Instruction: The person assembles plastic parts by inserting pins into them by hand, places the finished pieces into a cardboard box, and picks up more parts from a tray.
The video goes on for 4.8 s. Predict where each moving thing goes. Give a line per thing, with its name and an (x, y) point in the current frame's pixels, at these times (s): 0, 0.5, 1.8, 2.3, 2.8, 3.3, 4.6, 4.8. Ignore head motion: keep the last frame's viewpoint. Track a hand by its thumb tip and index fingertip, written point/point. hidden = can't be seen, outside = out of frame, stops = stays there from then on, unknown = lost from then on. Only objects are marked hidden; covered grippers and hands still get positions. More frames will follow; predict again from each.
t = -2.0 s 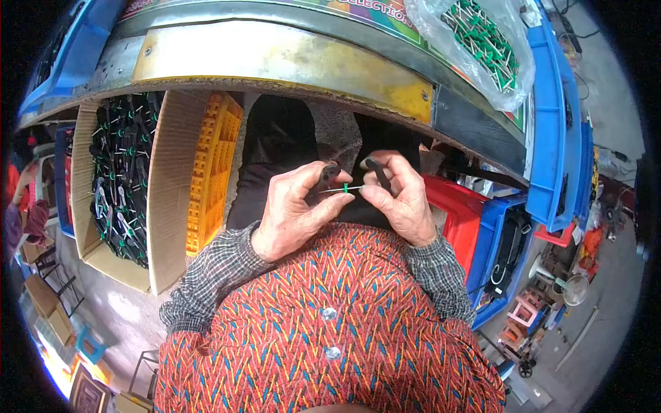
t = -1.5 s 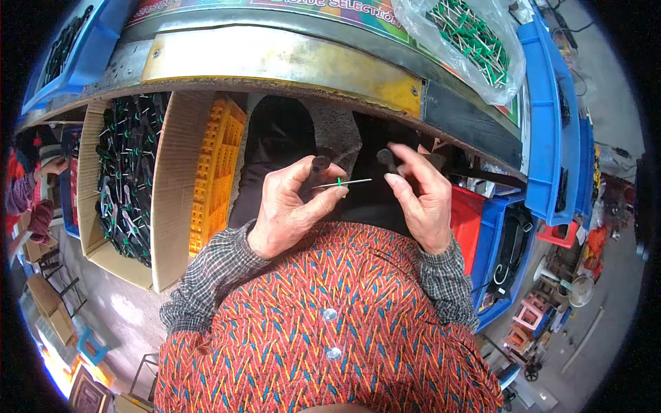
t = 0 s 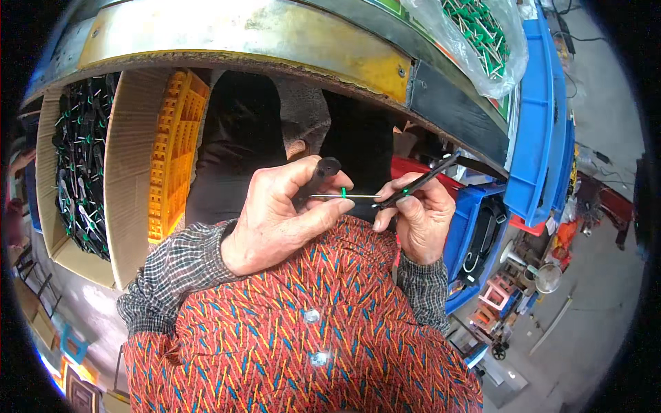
black plastic compass leg: (317, 178) (326, 170) (329, 169) (328, 170) (323, 166) (319, 164) (321, 162) (330, 170)
black plastic compass leg: (413, 187) (411, 185) (391, 180) (388, 179) (396, 179) (394, 180) (381, 177) (379, 172)
metal pin with green wheel: (344, 194) (353, 186) (348, 177) (345, 177) (347, 175) (346, 172) (341, 173) (342, 179)
left hand: (342, 208)/(341, 190) (354, 196)/(353, 183) (344, 187)/(345, 170) (343, 186)/(343, 170) (350, 185)/(348, 173) (350, 180)/(348, 174) (344, 181)/(339, 171) (340, 186)/(338, 168)
right hand: (404, 198)/(393, 185) (397, 197)/(396, 177) (377, 186)/(378, 171) (377, 185)/(382, 170) (386, 186)/(384, 172) (374, 185)/(377, 172) (365, 182)/(369, 172) (365, 184)/(365, 175)

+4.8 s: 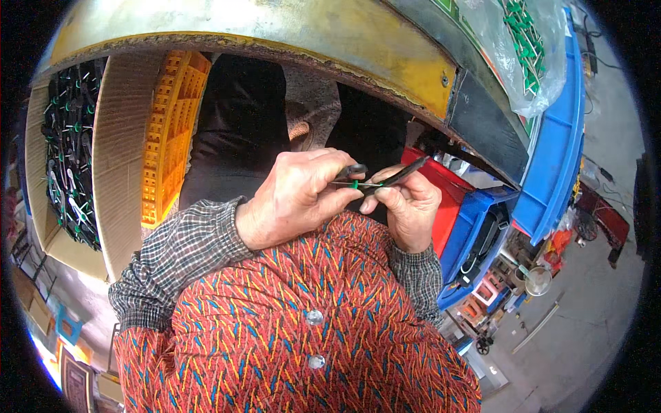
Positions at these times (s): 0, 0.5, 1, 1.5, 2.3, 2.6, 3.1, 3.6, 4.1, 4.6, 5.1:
black plastic compass leg: (343, 173) (346, 198) (336, 176) (332, 167) (322, 156) (323, 151) (319, 158) (308, 156) (300, 159) stops
black plastic compass leg: (395, 178) (374, 196) (381, 192) (383, 176) (375, 165) (372, 157) (377, 163) (370, 139) (364, 130) (350, 135) (324, 142)
metal pin with green wheel: (355, 184) (360, 196) (352, 188) (351, 182) (350, 178) (349, 173) (350, 178) (347, 168) (345, 162) (351, 153) (354, 158)
left hand: (353, 191)/(352, 172) (344, 210)/(357, 196) (349, 200)/(351, 181) (348, 195)/(351, 174) (340, 167)/(355, 160) (344, 168)/(360, 151) (353, 173)/(367, 126) (347, 169)/(355, 107) (344, 169)/(353, 97) (346, 154)/(349, 117) (347, 155)/(341, 139)
right hand: (379, 189)/(379, 179) (374, 196)/(373, 189) (391, 195)/(379, 174) (380, 184)/(373, 176) (381, 173)/(374, 163) (376, 168)/(370, 159) (361, 175)/(393, 143) (303, 212)/(392, 120) (310, 194)/(387, 117) (308, 190)/(374, 118) (310, 188)/(364, 123)

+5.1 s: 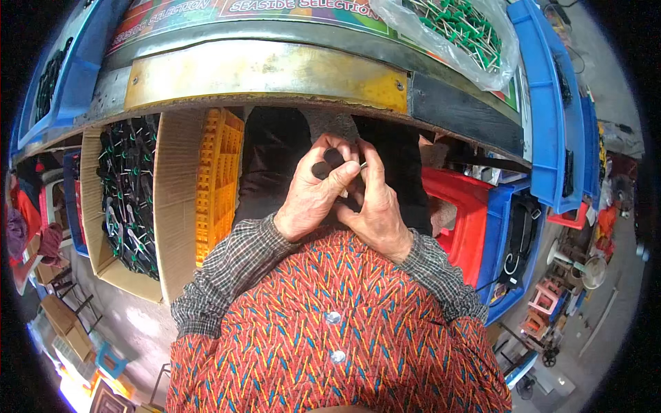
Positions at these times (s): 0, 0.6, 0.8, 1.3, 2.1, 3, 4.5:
black plastic compass leg: (321, 172) (326, 168) (333, 181) (333, 175) (327, 177) (314, 186) (316, 192)
black plastic compass leg: (337, 161) (354, 165) (357, 165) (359, 164) (353, 166) (344, 176) (336, 173)
metal pin with green wheel: (360, 167) (348, 174) (346, 174) (347, 172) (340, 172) (330, 179) (330, 183)
left hand: (354, 166)/(348, 155) (337, 167)/(333, 147) (329, 172)/(328, 157) (330, 168)/(329, 148) (327, 161)/(328, 144) (321, 153)/(323, 150) (323, 155)/(325, 151)
right hand: (335, 202)/(365, 141) (362, 179)/(353, 180) (364, 181)/(355, 181) (366, 178)/(355, 179) (358, 180)/(348, 183) (344, 190)/(340, 191) (327, 189)/(333, 187)

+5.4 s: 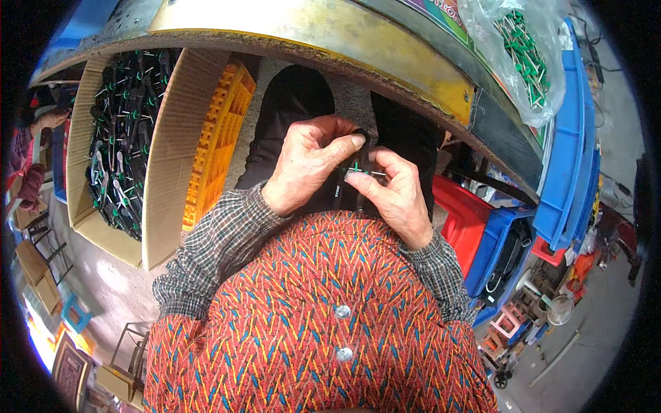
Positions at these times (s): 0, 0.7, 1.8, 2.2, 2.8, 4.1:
black plastic compass leg: (342, 176) (342, 175) (341, 176) (342, 174) (281, 171) (122, 177)
black plastic compass leg: (365, 165) (362, 163) (358, 163) (355, 173) (293, 171) (127, 176)
metal pin with green wheel: (356, 168) (354, 166) (351, 166) (350, 167) (290, 163) hidden
left hand: (360, 142)/(361, 140) (360, 140)/(360, 134) (357, 138)/(358, 131) (352, 136)/(352, 132) (290, 127)/(295, 125) (127, 187)/(122, 179)
right hand: (351, 169)/(354, 172) (352, 170)/(354, 172) (346, 175)/(351, 173) (346, 188)/(350, 166) (364, 178)/(358, 166) unknown

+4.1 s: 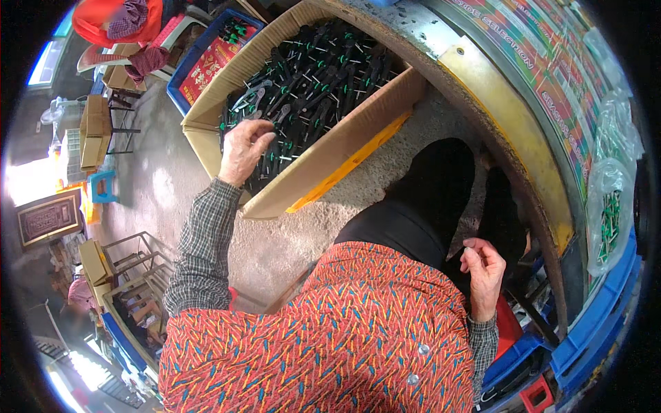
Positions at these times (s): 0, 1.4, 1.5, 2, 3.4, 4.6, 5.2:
black plastic compass leg: hidden hidden outside outside outside (551, 174) (532, 236)
metal pin with green wheel: hidden hidden hidden hidden hidden (602, 259) (544, 272)
left hand: (269, 137)/(268, 128) outside outside outside outside (546, 183)/(540, 180) (526, 247)/(517, 245)

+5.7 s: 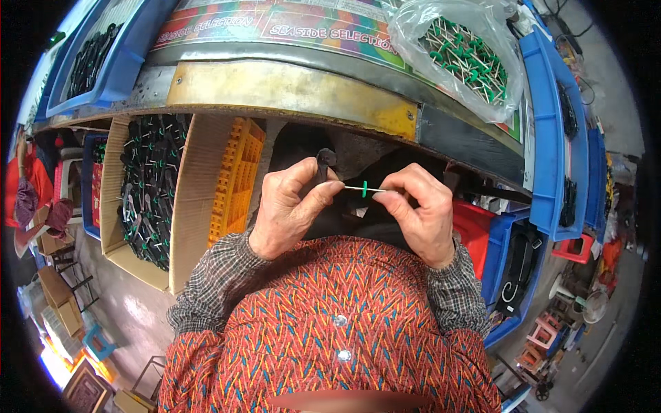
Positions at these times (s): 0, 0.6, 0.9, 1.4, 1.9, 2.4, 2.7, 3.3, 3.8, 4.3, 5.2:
black plastic compass leg: (322, 173) (317, 179) (318, 179) (316, 178) (317, 178) (316, 183) (316, 181) (308, 184) (316, 194) (313, 188) (309, 187)
metal pin with green wheel: (365, 189) (356, 193) (354, 194) (352, 192) (349, 192) (347, 194) (348, 192) (348, 206) (354, 207) (355, 203) (353, 209)
left hand: (338, 187)/(332, 187) (329, 188)/(325, 191) (329, 189)/(325, 190) (327, 188)/(323, 191) (326, 189)/(323, 191) (327, 193)/(323, 194) (326, 191)/(322, 191) (312, 196)/(314, 185) (317, 201)/(319, 192) (311, 198)/(311, 188) (304, 204)/(306, 193)
right hand: (381, 193)/(388, 188) (371, 196)/(376, 201) (368, 197)/(374, 199) (365, 193)/(368, 199) (359, 196)/(365, 197) (359, 197)/(362, 200) (349, 202)/(355, 189) (342, 217)/(352, 208) (352, 218)/(356, 212) (352, 211)/(358, 205) (351, 216)/(354, 210)

